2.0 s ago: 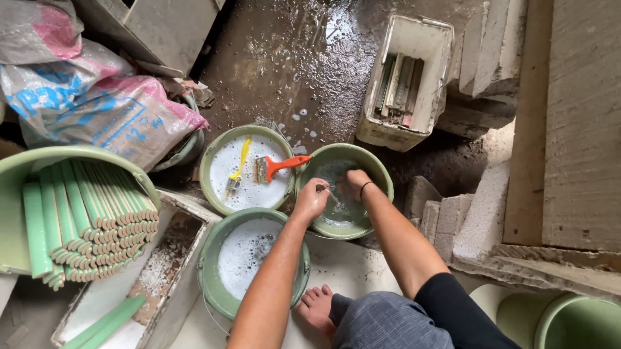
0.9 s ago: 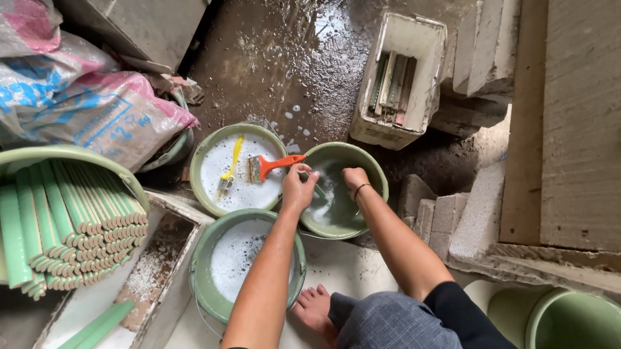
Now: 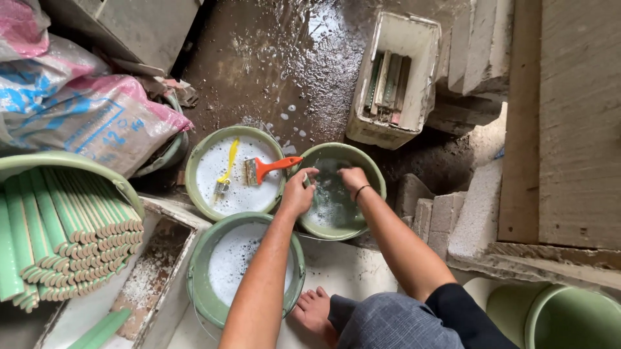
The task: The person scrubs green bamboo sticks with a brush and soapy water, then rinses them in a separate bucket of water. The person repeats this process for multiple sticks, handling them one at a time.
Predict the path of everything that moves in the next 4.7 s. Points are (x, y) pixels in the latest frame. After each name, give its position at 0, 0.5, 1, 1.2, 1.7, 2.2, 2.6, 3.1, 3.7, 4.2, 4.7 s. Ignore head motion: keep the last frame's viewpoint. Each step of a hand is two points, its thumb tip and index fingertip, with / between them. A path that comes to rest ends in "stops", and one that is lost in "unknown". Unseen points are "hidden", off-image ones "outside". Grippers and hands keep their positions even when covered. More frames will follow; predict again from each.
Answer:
green bamboo stick: (312, 181) (333, 177) (346, 191) (344, 194) (335, 194) (68, 216) (9, 229) (1, 220) (7, 235) stops
orange-handled paintbrush: (268, 168) (268, 168) (268, 168) (268, 168) (268, 168) (268, 168) (268, 168) (268, 168) (268, 168) (268, 168) (250, 153)
left hand: (313, 189)/(318, 174) (328, 176)/(326, 168) (337, 204)/(343, 196) (334, 208)/(341, 200) (324, 204)/(331, 197) (76, 246)/(88, 226) (60, 265)/(54, 245) (63, 239)/(35, 225) (165, 306)/(169, 271) (212, 257)/(213, 243) (240, 158)/(241, 160)
right hand: (336, 172)/(339, 171) (348, 171)/(343, 163) (359, 176)/(355, 169) (353, 179)/(349, 173) (347, 179)/(342, 173) (348, 177)/(342, 176) (334, 184)/(329, 177) (314, 187)/(308, 180) (255, 197)/(251, 195) (252, 197)/(254, 194) (268, 150)/(270, 147)

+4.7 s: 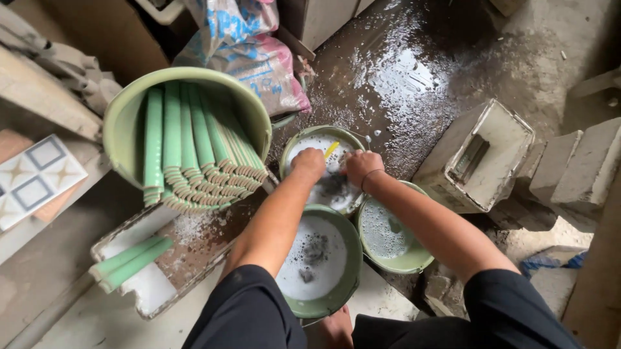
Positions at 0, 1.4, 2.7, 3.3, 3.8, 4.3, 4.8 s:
green bamboo stick with tan underside: hidden (324, 138) (335, 151) (342, 155) (343, 160) stops
orange-handled paintbrush: (349, 165) (388, 163) (413, 155) (413, 158) (414, 156) (421, 148) (423, 144)
left hand: (321, 160)/(318, 161) (328, 142)/(326, 136) (333, 153)/(341, 158) (340, 156)/(351, 157) (346, 161)/(355, 159) (345, 160)/(355, 160) (352, 159)/(360, 157)
right hand: (351, 166)/(351, 164) (367, 162)/(371, 155) (394, 153)/(395, 143) (387, 143)/(384, 149) (389, 138)/(389, 148) (396, 132)/(394, 141) (390, 129)/(392, 139)

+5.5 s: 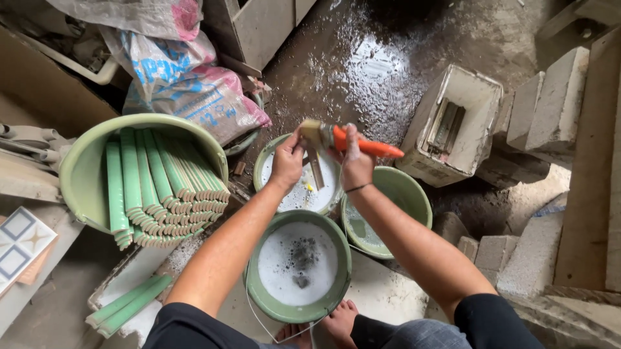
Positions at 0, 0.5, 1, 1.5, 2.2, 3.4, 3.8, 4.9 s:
green bamboo stick with tan underside: (313, 165) (309, 154) (294, 123) (293, 131) (309, 155) (310, 152) (284, 127) (289, 131)
orange-handled paintbrush: (349, 142) (350, 140) (345, 152) (347, 164) (343, 137) (348, 134) (345, 166) (364, 148)
left hand: (302, 143)/(301, 125) (304, 138)/(305, 117) (286, 115)/(286, 93) (280, 115)/(282, 95) (294, 132)/(297, 115) (298, 127)/(297, 108) (258, 107)/(255, 90) (301, 131)/(296, 134)
right hand: (352, 126)/(345, 129) (348, 123)/(343, 131) (342, 137)/(340, 145) (344, 150)/(343, 158) (343, 126)/(339, 135) (345, 114)/(337, 123) (338, 152)/(336, 155) (370, 129)/(360, 143)

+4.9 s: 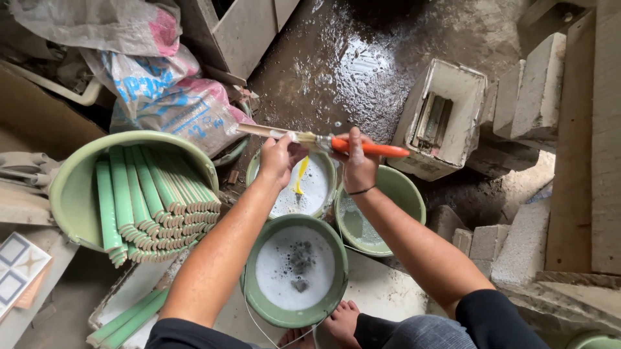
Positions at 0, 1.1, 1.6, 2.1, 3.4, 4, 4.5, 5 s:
green bamboo stick with tan underside: (277, 134) (281, 133) (310, 143) (311, 154) (298, 158) (267, 232) (257, 250) (271, 238)
orange-handled paintbrush: (351, 145) (360, 142) (364, 135) (359, 139) (353, 129) (298, 174) stops
grey scouring cloth: (299, 285) (299, 285) (299, 285) (299, 285) (299, 285) (299, 285) (300, 257) (306, 244)
left hand: (288, 133)/(285, 136) (298, 147)/(295, 135) (301, 158)/(306, 141) (299, 170)/(310, 153) (303, 181)/(304, 168) (277, 231)/(280, 223) (265, 249)/(269, 241) (283, 251)/(277, 234)
right hand: (355, 126)/(347, 140) (364, 125)/(355, 139) (366, 119)/(357, 135) (358, 123)/(352, 136) (345, 115)/(342, 127) (312, 182)/(302, 171) (306, 263)/(302, 250) (314, 240)/(311, 231)

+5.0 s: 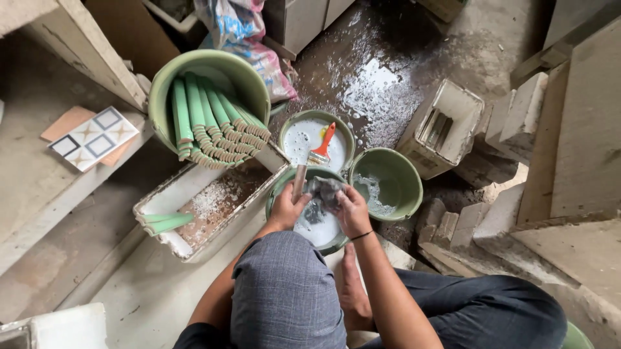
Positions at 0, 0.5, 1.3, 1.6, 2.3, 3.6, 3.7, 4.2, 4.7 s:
green bamboo stick with tan underside: (299, 184) (304, 184) (331, 176) (318, 186) (305, 196) (302, 209) (301, 191) (306, 182) (311, 193)
grey scouring cloth: (330, 192) (323, 201) (336, 176) (315, 194) (305, 200) (311, 197) (297, 200) (307, 196) (306, 188)
left hand: (309, 196)/(303, 184) (302, 189)/(304, 185) (320, 198)/(329, 177) (303, 199)/(303, 194) (295, 217)/(293, 216) (293, 229)/(291, 228) (290, 212)/(286, 212) (293, 208)/(289, 207) (324, 150)/(323, 167)
right hand: (336, 192)/(334, 185) (320, 199)/(325, 195) (329, 172)/(336, 167) (320, 181)/(313, 183) (314, 190)/(305, 200) (319, 188)/(305, 195) (307, 190)/(293, 199) (313, 185)/(300, 196) (307, 179)/(303, 189)

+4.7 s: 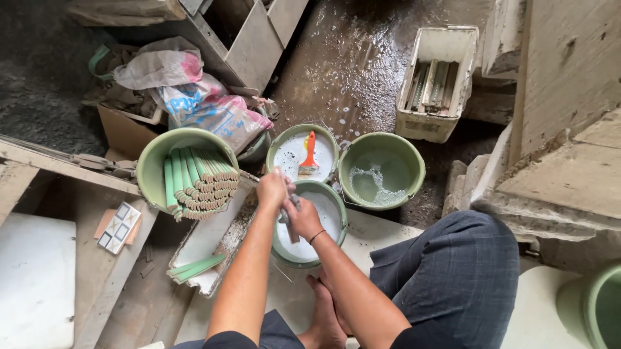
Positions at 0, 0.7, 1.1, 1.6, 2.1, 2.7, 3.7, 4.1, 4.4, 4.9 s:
green bamboo stick with tan underside: (288, 213) (271, 205) (281, 216) (274, 225) (273, 225) (287, 204) (299, 223) (303, 223) (301, 225) (292, 209)
grey scouring cloth: (289, 208) (311, 199) (299, 205) (303, 206) (300, 209) (299, 204) (314, 201) (318, 199) (314, 200) (296, 211)
left hand: (283, 171)/(295, 185) (247, 211)/(250, 208) (273, 217)/(274, 217) (287, 203)/(291, 213) (285, 207)/(287, 217) (283, 204)/(283, 202) (293, 239)/(291, 240) (293, 238)/(294, 239) (292, 245)/(294, 245) (284, 228)/(284, 228)
right hand: (285, 201)/(290, 209) (305, 188)/(306, 197) (289, 202)/(292, 206) (294, 192)/(291, 201) (292, 192)/(288, 202) (303, 185)/(295, 186) (303, 191)/(304, 198) (310, 188)/(309, 196) (309, 189)/(309, 196) (293, 201)/(294, 209)

